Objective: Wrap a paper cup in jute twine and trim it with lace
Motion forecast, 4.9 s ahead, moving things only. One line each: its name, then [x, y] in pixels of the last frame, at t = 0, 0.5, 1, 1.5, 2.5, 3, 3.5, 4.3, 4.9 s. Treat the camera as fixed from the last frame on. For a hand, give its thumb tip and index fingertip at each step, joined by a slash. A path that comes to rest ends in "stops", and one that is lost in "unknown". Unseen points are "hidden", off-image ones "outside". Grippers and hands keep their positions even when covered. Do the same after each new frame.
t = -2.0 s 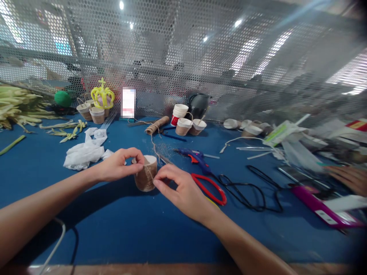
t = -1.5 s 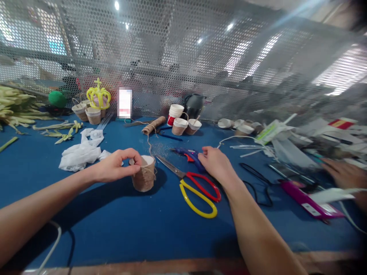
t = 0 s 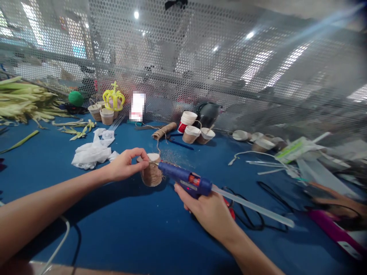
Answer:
twine-wrapped paper cup: [151, 171] [152, 171] [152, 171] [151, 171] [152, 171] [151, 171] [152, 171] [151, 171] [152, 180]
blue hot glue gun: [188, 180] [188, 179] [189, 178] [190, 177] [190, 178] [188, 180] [189, 178] [203, 159] [205, 168]
left hand: [147, 162]/[145, 165] [149, 163]/[146, 167] [148, 162]/[145, 167] [148, 162]/[145, 166] [149, 162]/[145, 167] [149, 163]/[145, 166] [149, 163]/[146, 167] [149, 164]/[145, 167] [151, 170]/[148, 174]
right hand: [177, 189]/[171, 190] [180, 192]/[172, 190] [180, 189]/[172, 188] [180, 182]/[179, 192] [181, 183]/[179, 192] [178, 184]/[174, 185] [179, 184]/[178, 192] [201, 157]/[203, 169] [158, 182]/[164, 183]

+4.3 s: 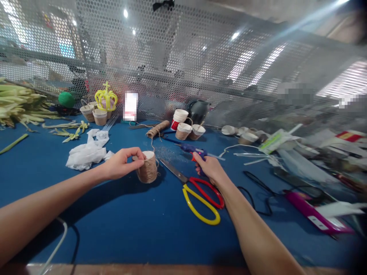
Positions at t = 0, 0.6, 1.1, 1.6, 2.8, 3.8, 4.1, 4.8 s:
twine-wrapped paper cup: [147, 167] [148, 175] [149, 180] [150, 180] [146, 181] [148, 179] [147, 182] [144, 193]
jute twine strand: [153, 147] [154, 152] [160, 157] [160, 157] [160, 156] [158, 155] [158, 155] [156, 150]
left hand: [144, 160]/[141, 164] [146, 166]/[143, 170] [148, 172]/[145, 176] [148, 173]/[145, 176] [143, 148]/[139, 163] [152, 178]/[149, 178] [150, 175]/[148, 177] [149, 178]/[143, 179]
right hand: [193, 152]/[195, 163] [153, 177]/[159, 177] [164, 168]/[164, 175] [163, 167]/[164, 174] [158, 175]/[159, 181] [158, 175]/[158, 182] [158, 173]/[157, 177] [170, 162]/[166, 161]

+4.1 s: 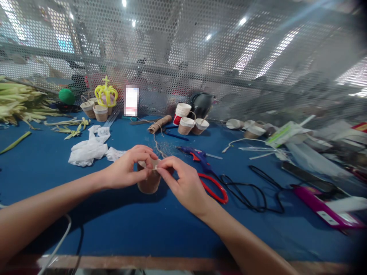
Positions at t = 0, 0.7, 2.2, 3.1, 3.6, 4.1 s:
twine-wrapped paper cup: [149, 177] [146, 189] [137, 169] [136, 170] [140, 185] [143, 187]
red and yellow scissors: [204, 186] [204, 186] [209, 184] [183, 188] stops
left hand: [152, 171]/[150, 172] [150, 173]/[145, 175] [141, 156]/[136, 159] [142, 157]/[135, 160] [143, 168]/[139, 170] [147, 180]/[153, 166]
right hand: [160, 168]/[159, 172] [172, 157]/[169, 157] [206, 189]/[193, 170] [172, 194]/[176, 178] [168, 198]/[171, 174] [172, 197]/[174, 177]

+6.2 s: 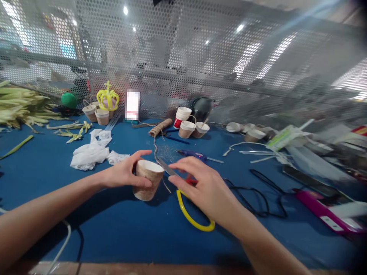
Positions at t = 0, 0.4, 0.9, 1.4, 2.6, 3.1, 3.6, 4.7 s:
twine-wrapped paper cup: [148, 180] [147, 181] [125, 140] [139, 160] [151, 169] [149, 169] [151, 169] [140, 160]
jute twine strand: [156, 155] [156, 155] [156, 149] [156, 134] [163, 141] stops
left hand: [151, 184]/[153, 152] [153, 186]/[153, 153] [117, 127]/[133, 124] [135, 157]/[148, 152] [159, 184]/[152, 160] [158, 183]/[152, 160] [158, 183]/[152, 160] [142, 153]/[146, 152]
right hand: [170, 176]/[168, 168] [158, 167]/[160, 175] [149, 166]/[152, 151] [152, 122]/[152, 120] [155, 154]/[160, 166] [151, 162]/[157, 171] [155, 155]/[160, 165] [160, 154]/[164, 163]

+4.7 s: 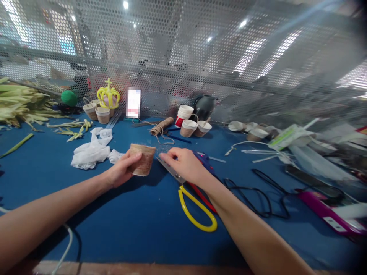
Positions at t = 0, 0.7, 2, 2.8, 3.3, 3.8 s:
twine-wrapped paper cup: [142, 160] [144, 153] [161, 148] [175, 142] [176, 143] hidden
left hand: [143, 153]/[147, 151] [150, 160]/[144, 142] [189, 264]/[184, 201] outside outside/[248, 265] [151, 152]/[151, 144]
right hand: [162, 154]/[166, 162] [190, 175]/[187, 176] [156, 150]/[162, 130] [169, 143]/[174, 123] [171, 147]/[173, 125] unknown

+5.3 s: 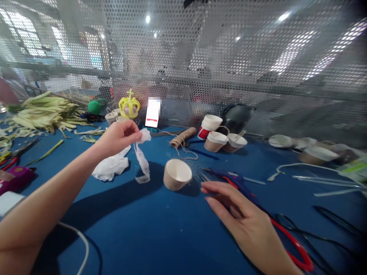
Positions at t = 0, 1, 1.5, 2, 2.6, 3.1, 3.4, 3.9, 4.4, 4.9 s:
blue hot glue gun: [235, 180] [235, 180] [235, 180] [235, 180] [235, 180] [235, 180] [235, 180] [235, 180] [235, 181] [252, 168]
white lace strip: [142, 157] [136, 175] [135, 175] [132, 168] [181, 243] [167, 188] [167, 208] [166, 204] [161, 219] [161, 219]
left hand: [143, 135]/[138, 138] [123, 174]/[122, 171] [131, 163]/[124, 164] [126, 148]/[132, 151] [185, 200]/[196, 220] [156, 161]/[155, 166] [145, 207]/[153, 200] [153, 196]/[152, 201] [172, 195]/[169, 165] [177, 180]/[173, 171]
right hand: [209, 199]/[204, 186] [206, 203]/[200, 192] [207, 205]/[200, 195] [206, 205]/[200, 197] [190, 241]/[186, 193] [196, 209]/[196, 215] [198, 220]/[195, 222] [197, 219]/[202, 226] [239, 184]/[244, 189] [242, 178]/[242, 179]

